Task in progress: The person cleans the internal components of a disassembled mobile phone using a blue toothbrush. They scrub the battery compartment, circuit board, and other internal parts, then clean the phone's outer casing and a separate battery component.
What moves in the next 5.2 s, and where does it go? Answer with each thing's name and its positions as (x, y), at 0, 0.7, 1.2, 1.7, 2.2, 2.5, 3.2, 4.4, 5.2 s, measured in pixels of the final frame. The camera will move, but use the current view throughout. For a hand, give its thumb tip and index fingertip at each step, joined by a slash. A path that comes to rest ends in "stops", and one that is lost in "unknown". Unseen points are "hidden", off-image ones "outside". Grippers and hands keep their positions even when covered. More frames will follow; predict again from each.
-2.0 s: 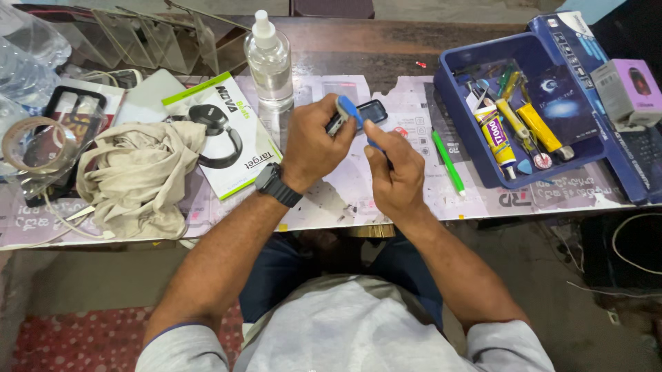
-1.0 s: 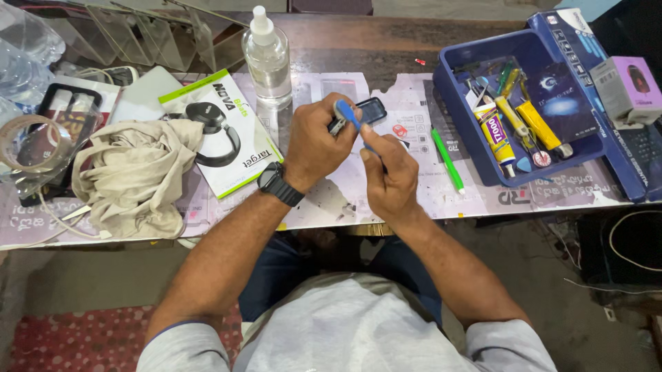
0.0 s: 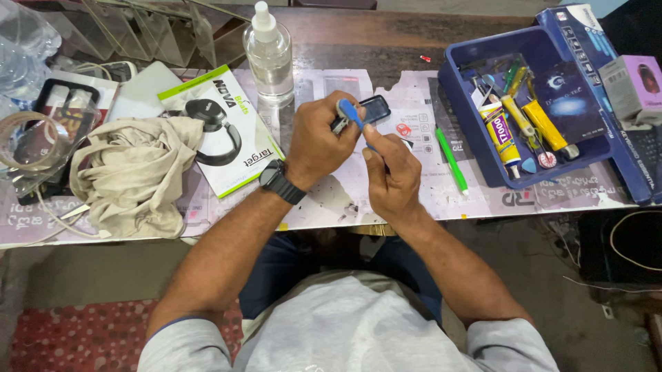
blue toothbrush: (362, 126) (361, 129) (366, 125) (366, 122) (365, 123) (378, 121) (358, 128) (359, 128) (364, 128)

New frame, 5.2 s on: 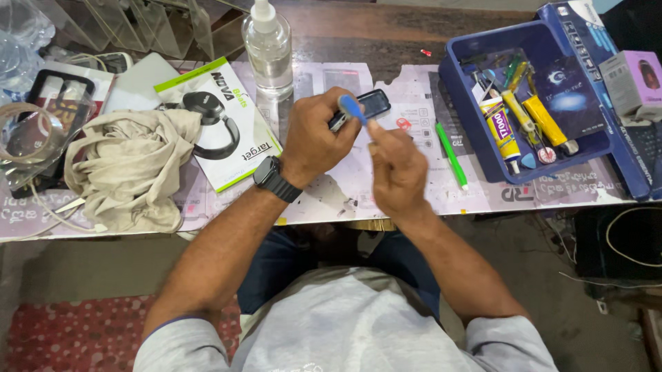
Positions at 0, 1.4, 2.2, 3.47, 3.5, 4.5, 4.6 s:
black keypad mobile phone: (337, 119) (336, 120) (335, 119) (337, 118) (340, 123) (317, 144) (311, 148)
blue toothbrush: (365, 122) (371, 133) (371, 128) (379, 119) (394, 123) (382, 147) (386, 153)
left hand: (358, 111)/(353, 106) (358, 111)/(350, 106) (355, 114)/(350, 106) (359, 118)/(353, 88) (359, 120)/(354, 78) (294, 108)/(329, 109) (269, 105)/(327, 121)
right hand: (373, 138)/(376, 115) (385, 155)/(379, 131) (385, 157)/(380, 132) (386, 144)/(388, 116) (388, 140)/(393, 110) (359, 156)/(366, 125) (364, 164)/(366, 141)

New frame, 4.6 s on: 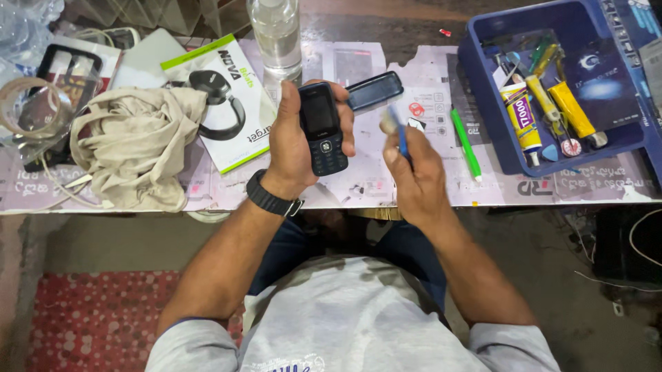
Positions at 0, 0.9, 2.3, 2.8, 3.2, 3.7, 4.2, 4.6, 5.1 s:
black keypad mobile phone: (323, 129) (336, 156) (348, 149) (338, 157) (335, 158) (336, 159) (336, 161) (333, 166) (341, 163)
blue toothbrush: (401, 137) (377, 142) (379, 146) (410, 138) (378, 149) (379, 146) (382, 139) (381, 162) (369, 156)
left hand: (280, 83)/(341, 101) (358, 157)/(369, 132) (365, 160)/(368, 144) (358, 161)/(362, 152) (357, 163)/(360, 155) (356, 161)/(361, 154) (357, 165)/(359, 157) (352, 171)/(356, 166) (358, 166)/(365, 145)
right hand: (377, 148)/(380, 124) (381, 154)/(374, 126) (385, 153)/(381, 131) (412, 152)/(410, 124) (401, 164)/(382, 141) (397, 157)/(379, 136) (400, 153)/(385, 131) (401, 172)/(385, 153) (400, 171)/(379, 152)

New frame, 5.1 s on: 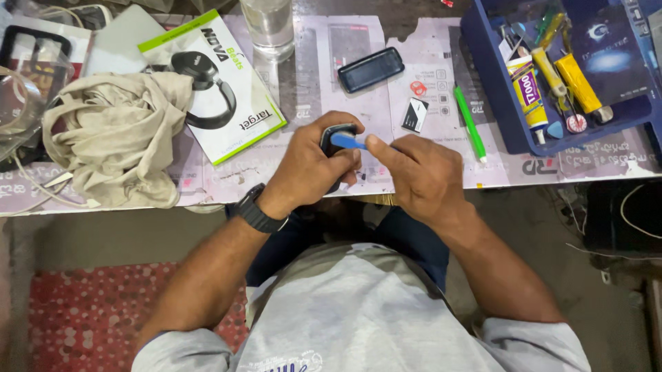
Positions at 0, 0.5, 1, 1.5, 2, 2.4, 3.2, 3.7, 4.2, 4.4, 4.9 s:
blue toothbrush: (365, 146) (376, 145) (374, 147) (376, 142) (372, 139) (391, 149) (371, 148) (383, 139) (375, 151) (374, 152) (379, 147)
left hand: (354, 156)/(360, 133) (363, 155)/(370, 136) (367, 154)/(372, 140) (369, 154)/(371, 144) (369, 151)/(369, 141) (366, 160)/(368, 151) (369, 160)/(371, 150) (365, 160)/(369, 148) stops
right hand: (398, 160)/(376, 141) (406, 151)/(384, 132) (403, 156)/(384, 139) (404, 152)/(386, 136) (398, 149)/(381, 134) (410, 153)/(398, 139) (400, 158)/(378, 139) (400, 148)/(386, 131) (406, 161)/(383, 143) (404, 159)/(380, 141) (398, 155)/(378, 138)

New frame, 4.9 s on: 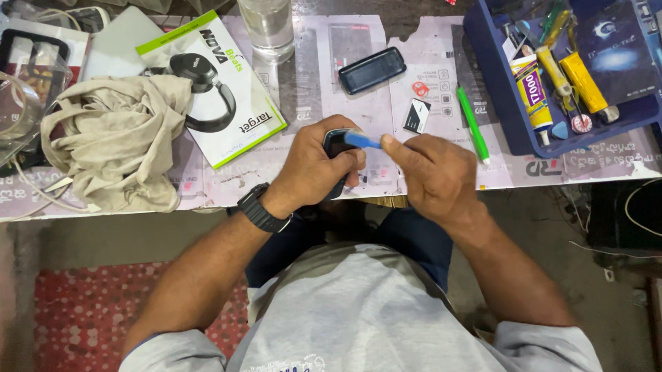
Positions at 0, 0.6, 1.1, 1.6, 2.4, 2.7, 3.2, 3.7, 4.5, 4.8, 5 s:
black keypad mobile phone: (336, 155) (332, 156) (332, 154) (329, 154) (335, 155) (332, 155) (323, 153) (322, 154) (332, 152) stops
blue toothbrush: (380, 145) (405, 133) (359, 144) (373, 145) (353, 149) (351, 148) (361, 146) (354, 150) (360, 143) (369, 141) (365, 147)
left hand: (362, 155)/(364, 146) (356, 156)/(359, 145) (359, 153)/(359, 143) (353, 152)/(357, 143) (358, 157)/(359, 146) (356, 157)/(356, 145) (348, 156)/(349, 145) (345, 155)/(347, 143) (357, 154)/(357, 144) stops
right hand: (398, 153)/(378, 136) (420, 143)/(408, 127) (390, 156)/(365, 135) (395, 152)/(372, 135) (386, 155)/(363, 138) (383, 154)/(359, 139) (386, 151)/(362, 135) (381, 154)/(358, 139) (383, 150)/(364, 132) (389, 155)/(371, 137) (391, 155)/(373, 138)

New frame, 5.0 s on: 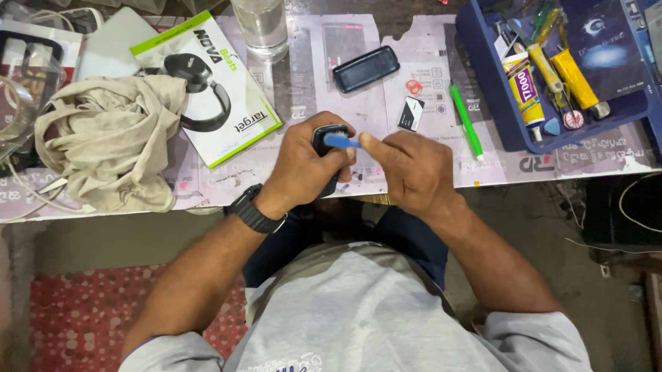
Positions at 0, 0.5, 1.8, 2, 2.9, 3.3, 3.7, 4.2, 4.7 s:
black keypad mobile phone: (327, 150) (330, 151) (328, 151) (325, 150) (320, 149) (321, 153) (321, 153) (328, 167) (334, 153)
blue toothbrush: (358, 145) (364, 145) (359, 145) (365, 145) (400, 120) (383, 148) (353, 150) (398, 132) (362, 148)
left hand: (351, 152)/(353, 140) (353, 153)/(356, 142) (353, 152)/(353, 143) (348, 152)/(351, 141) (343, 153)/(344, 141) (343, 157)/(346, 148) (344, 156)/(345, 144) (353, 164)/(356, 155) (355, 161)/(355, 149)
right hand: (384, 153)/(365, 136) (390, 150)/(368, 133) (384, 152)/(364, 134) (387, 151)/(365, 133) (413, 135)/(407, 114) (393, 158)/(386, 137) (384, 153)/(361, 138) (408, 146)/(405, 124) (387, 156)/(371, 133)

